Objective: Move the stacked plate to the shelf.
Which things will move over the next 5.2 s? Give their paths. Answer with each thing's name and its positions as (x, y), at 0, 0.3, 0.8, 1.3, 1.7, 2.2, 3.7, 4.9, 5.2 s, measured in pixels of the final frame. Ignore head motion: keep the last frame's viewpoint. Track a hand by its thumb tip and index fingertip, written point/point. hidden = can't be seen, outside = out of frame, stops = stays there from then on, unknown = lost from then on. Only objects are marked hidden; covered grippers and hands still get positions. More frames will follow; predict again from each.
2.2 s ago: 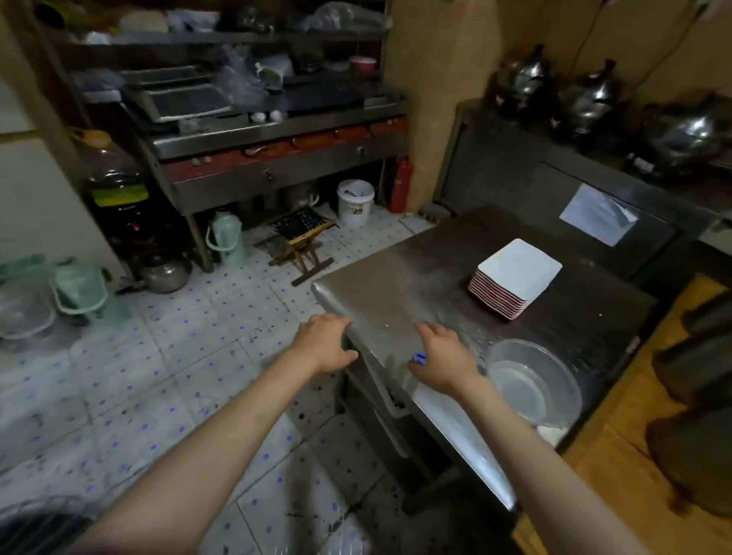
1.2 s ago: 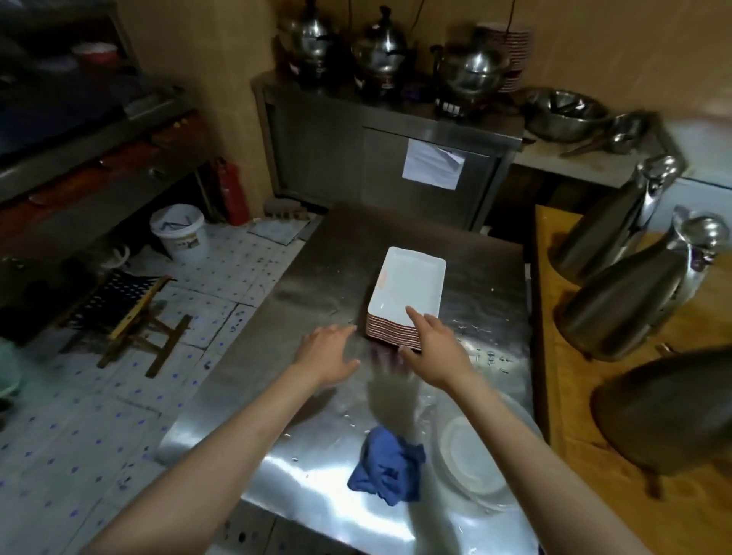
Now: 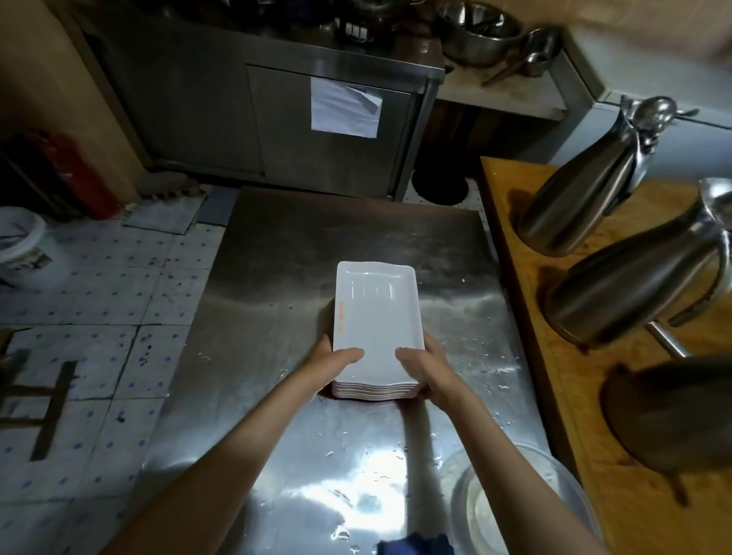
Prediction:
stack of red-and-white rectangular plates: (376, 328) (374, 329) (378, 337) (421, 336) (521, 400) outside hidden outside outside
left hand: (366, 353)/(353, 339) (357, 350)/(347, 331) (355, 365)/(349, 324) (389, 383)/(383, 325) (485, 457)/(476, 364) outside unknown
right hand: (395, 357)/(391, 328) (388, 357)/(388, 333) (389, 376)/(402, 336) (429, 392)/(461, 343) (522, 486)/(563, 416) outside unknown

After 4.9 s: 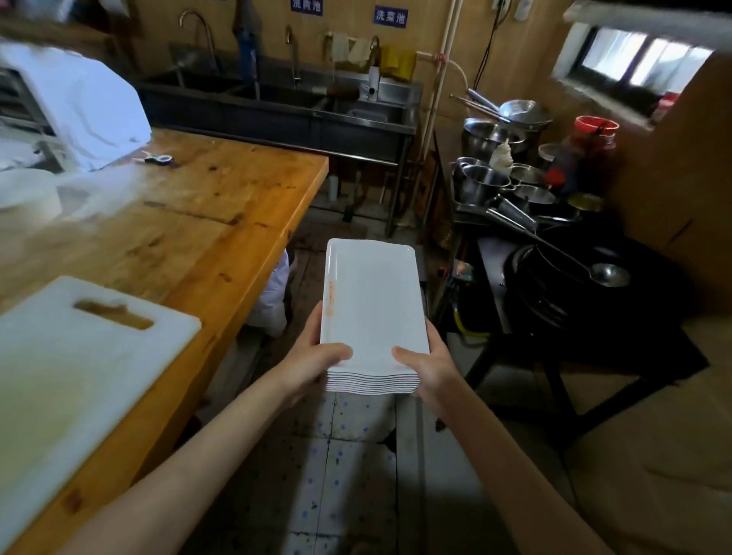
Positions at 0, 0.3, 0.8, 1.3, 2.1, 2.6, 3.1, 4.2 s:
stack of red-and-white rectangular plates: (373, 314) (377, 250) (352, 173) (361, 139) (355, 101) (339, 90) (311, 85) (214, 66)
left hand: (354, 354)/(345, 299) (367, 270)/(352, 242) (341, 186)/(334, 174) (354, 146)/(345, 143) (349, 108)/(345, 101) (337, 97)/(331, 89) (317, 89)/(302, 83) (224, 63)/(204, 67)
right hand: (388, 353)/(403, 316) (389, 280)/(397, 256) (358, 190)/(365, 178) (368, 152)/(372, 141) (363, 110)/(364, 104) (347, 94)/(344, 95) (322, 92)/(315, 89) (224, 73)/(217, 72)

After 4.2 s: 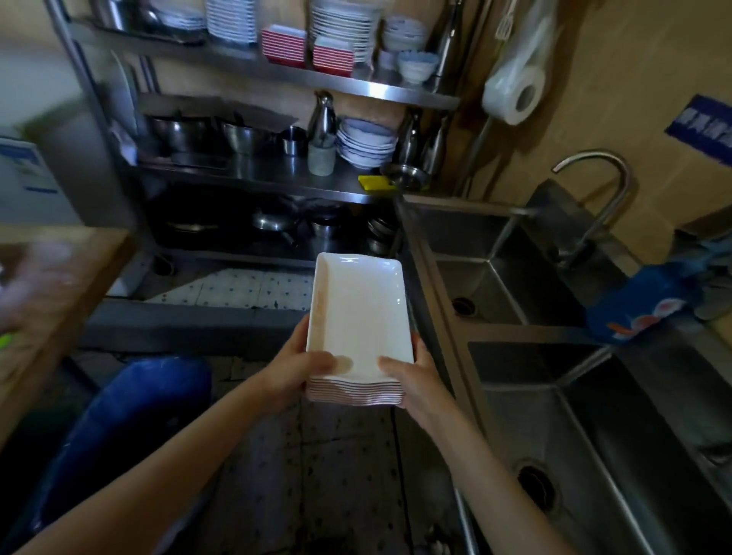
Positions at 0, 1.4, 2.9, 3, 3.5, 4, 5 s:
stack of red-and-white rectangular plates: (359, 326) (311, 105) outside (287, 0) (285, 4) (287, 10) (286, 11)
left hand: (339, 365)/(334, 310) (303, 111)/(294, 101) (277, 5)/(276, 3) (276, 7)/(274, 5) (275, 7)/(268, 5) (277, 29)/(277, 16) (278, 32)/(268, 15)
right hand: (370, 359)/(394, 327) (323, 122)/(328, 110) (294, 3)/outside (295, 5)/(292, 2) outside/(291, 9) (296, 39)/(298, 14) (287, 42)/(306, 29)

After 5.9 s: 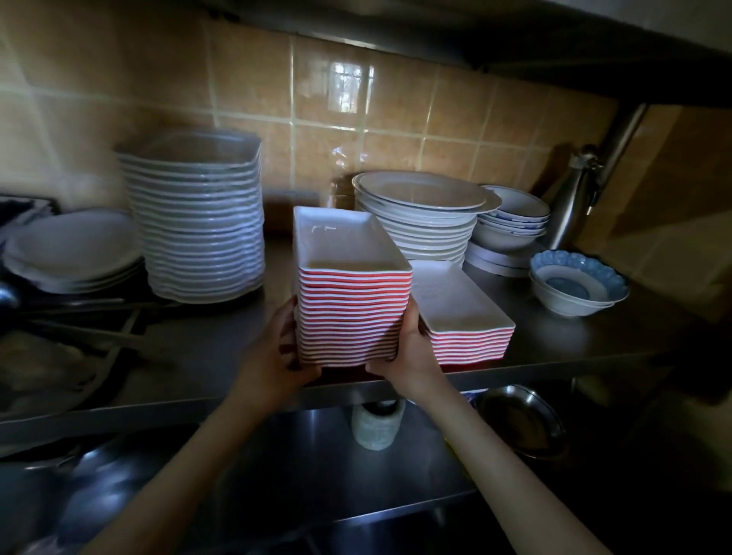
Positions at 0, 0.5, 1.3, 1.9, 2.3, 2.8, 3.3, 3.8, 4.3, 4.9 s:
stack of red-and-white rectangular plates: (351, 266) (342, 261) (320, 229) (321, 217) (319, 213) (318, 212) (313, 209) stops
stack of red-and-white rectangular plates: (348, 344) (341, 337) (319, 292) (321, 276) (319, 272) stops
left hand: (318, 372)/(301, 304) (324, 357)/(295, 293) (308, 301)/(280, 244) (310, 279)/(282, 246) (306, 276)/(279, 245) (296, 287)/(281, 259) (311, 316)/(307, 290) (415, 326)/(400, 301) (443, 318)/(422, 286) (423, 314)/(405, 284)
right hand: (366, 364)/(406, 286) (358, 349)/(394, 276) (334, 293)/(366, 247) (333, 281)/(360, 243) (332, 284)/(354, 244) (333, 281)/(355, 251) (361, 264)/(390, 239) (465, 291)/(481, 271) (474, 313)/(478, 317) (464, 317)/(469, 312)

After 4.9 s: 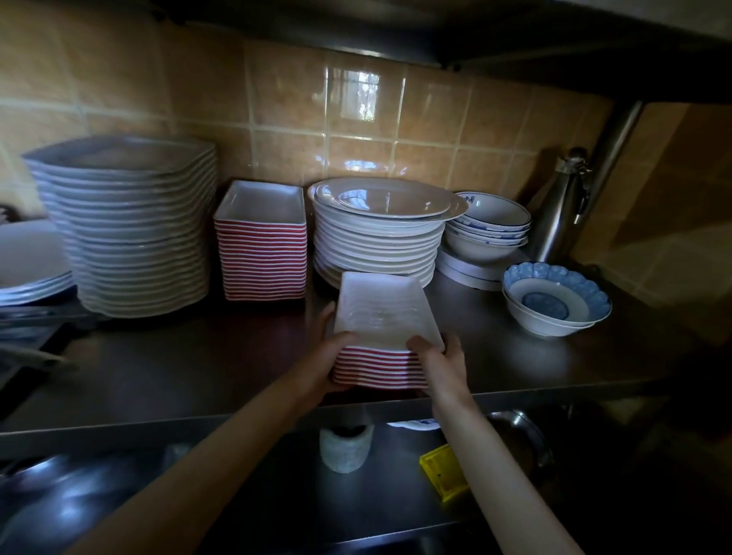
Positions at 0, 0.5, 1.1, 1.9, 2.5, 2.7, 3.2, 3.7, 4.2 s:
stack of red-and-white rectangular plates: (385, 328) (355, 314) (229, 236) (242, 180) (251, 186) (253, 185) (248, 177) (258, 177) (256, 177)
left hand: (361, 334)/(346, 300) (327, 338)/(317, 288) (216, 249)/(217, 200) (228, 176)/(221, 152) (252, 224)/(221, 190) (254, 222)/(235, 192) (243, 218)/(231, 204) (241, 221)/(233, 204) (236, 224)/(227, 209)
right hand: (403, 339)/(416, 332) (384, 335)/(397, 321) (278, 254)/(305, 245) (276, 180)/(292, 192) (264, 223)/(293, 201) (265, 224)/(299, 198) (264, 220)/(289, 187) (278, 218)/(297, 190) (275, 217)/(299, 195)

